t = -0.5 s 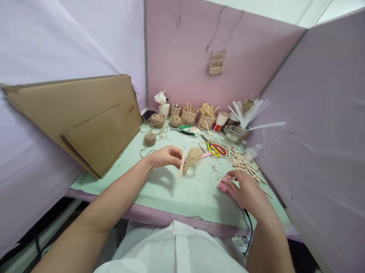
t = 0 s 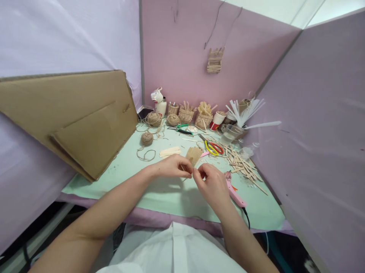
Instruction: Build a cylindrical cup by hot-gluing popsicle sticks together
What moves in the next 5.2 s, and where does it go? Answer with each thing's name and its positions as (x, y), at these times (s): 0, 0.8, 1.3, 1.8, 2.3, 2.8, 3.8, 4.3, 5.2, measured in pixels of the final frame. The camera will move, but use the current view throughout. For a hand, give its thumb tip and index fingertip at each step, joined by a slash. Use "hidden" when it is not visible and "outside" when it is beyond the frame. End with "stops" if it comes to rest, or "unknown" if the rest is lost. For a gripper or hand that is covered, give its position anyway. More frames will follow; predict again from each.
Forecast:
wooden popsicle stick: (189, 174) (198, 171) (195, 166) (194, 166) (194, 165) (193, 164) (193, 164) (193, 164) hidden
left hand: (192, 177)/(193, 176) (189, 157)/(195, 151) (189, 160)/(198, 153) (188, 161)/(197, 154) (190, 166)/(197, 152) (189, 177)/(192, 146) (188, 174)/(192, 158) (189, 174)/(191, 159) (194, 169)/(194, 151)
right hand: (197, 170)/(200, 178) (206, 167)/(205, 173) (200, 165)/(198, 171) (198, 165)/(197, 169) (197, 164)/(196, 167) (197, 162)/(198, 167) (197, 161)/(198, 165) (196, 161)/(199, 165) (195, 157)/(197, 149)

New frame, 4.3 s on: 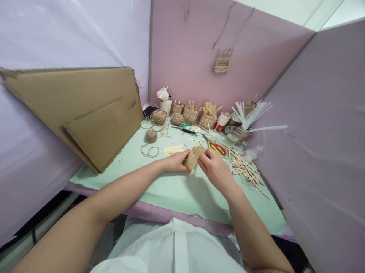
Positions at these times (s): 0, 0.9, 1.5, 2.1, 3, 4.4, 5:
left hand: (190, 172)/(194, 157) (197, 168)/(197, 150) (196, 168)/(196, 151) (189, 172)/(194, 152) (190, 169)/(195, 153) (187, 170)/(195, 155) (188, 170)/(193, 156)
right hand: (198, 159)/(201, 164) (198, 156)/(200, 148) (196, 158)/(200, 149) (190, 167)/(197, 151) (192, 164)/(196, 153) (192, 170)/(196, 153) (192, 169)/(195, 154)

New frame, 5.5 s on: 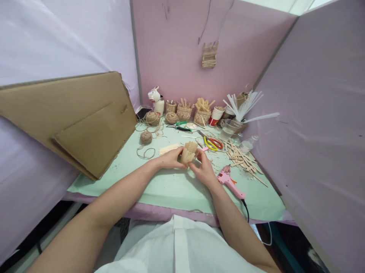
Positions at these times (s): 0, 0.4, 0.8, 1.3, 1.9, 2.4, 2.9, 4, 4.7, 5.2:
wooden popsicle stick: hidden hidden hidden hidden hidden (172, 149) (171, 150) (179, 170) (182, 178) (173, 152)
left hand: (187, 168)/(190, 152) (188, 167)/(191, 151) (188, 168)/(191, 152) (188, 168)/(191, 152) (170, 138)/(171, 140) (168, 151)/(170, 152) (167, 148)/(169, 150) (181, 169)/(186, 169) (186, 176)/(190, 177) (173, 149)/(176, 148)
right hand: (189, 162)/(194, 149) (189, 162)/(193, 149) (192, 156)/(195, 147) (192, 157)/(196, 147) (188, 161)/(200, 145) (187, 164)/(199, 147) (187, 164)/(198, 147) (193, 161)/(191, 165) (193, 163)/(191, 169) (231, 181)/(236, 177)

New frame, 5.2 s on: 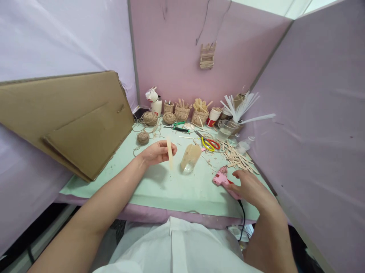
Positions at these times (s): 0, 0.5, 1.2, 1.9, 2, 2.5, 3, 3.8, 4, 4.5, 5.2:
pink hot glue gun: (224, 180) (223, 178) (200, 166) (197, 166) (198, 166) (197, 166) (196, 168) (193, 170) (192, 171) (190, 173) (218, 176)
wooden popsicle stick: (170, 153) (169, 153) (172, 157) (173, 160) (173, 160) (173, 161) (172, 158) (171, 154) (170, 151) (170, 151) (176, 158)
left hand: (169, 149)/(173, 149) (171, 148)/(172, 147) (173, 152)/(177, 150) (174, 155)/(177, 152) (174, 156)/(177, 153) (174, 156)/(177, 153) (174, 153)/(176, 150) (172, 149)/(173, 148) (171, 146)/(172, 146) (170, 146)/(171, 145) (176, 157)/(177, 153)
right hand: (227, 181)/(233, 178) (225, 183)/(230, 185) (199, 177)/(192, 174) (198, 176)/(191, 174) (198, 176)/(191, 174) (198, 176)/(192, 177) (197, 178)/(191, 178) (194, 181)/(191, 182) (194, 181)/(190, 184) (193, 183)/(188, 184) (217, 175)/(220, 172)

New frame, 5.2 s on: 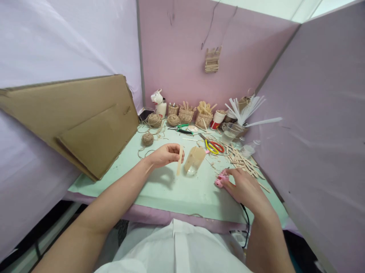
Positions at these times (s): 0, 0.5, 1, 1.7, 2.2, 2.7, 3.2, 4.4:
pink hot glue gun: (222, 180) (228, 184) stops
wooden popsicle stick: (180, 160) (190, 164) (195, 169) (194, 165) (194, 165) (194, 165) (194, 164) hidden
left hand: (181, 159)/(181, 155) (193, 168)/(192, 165) (190, 160)/(197, 153) (192, 164)/(199, 151) (190, 174)/(193, 142) (191, 173)/(195, 155) (191, 173)/(194, 156) (191, 171)/(194, 153)
right hand: (221, 178)/(224, 176) (197, 160)/(198, 167) (202, 163)/(201, 167) (197, 161)/(196, 164) (197, 161)/(197, 164) (198, 160)/(197, 164) (199, 160)/(196, 163) (192, 165)/(199, 148)

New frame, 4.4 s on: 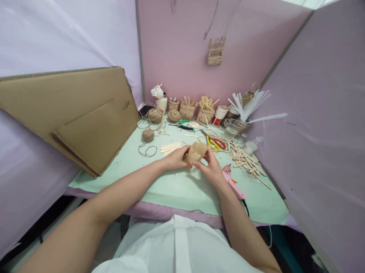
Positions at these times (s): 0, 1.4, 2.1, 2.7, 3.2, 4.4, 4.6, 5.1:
left hand: (192, 167)/(196, 149) (196, 160)/(196, 150) (195, 160)/(195, 150) (196, 162)/(196, 150) (196, 163)/(196, 150) (193, 164)/(197, 146) (193, 162)/(195, 146) (193, 160)/(195, 147)

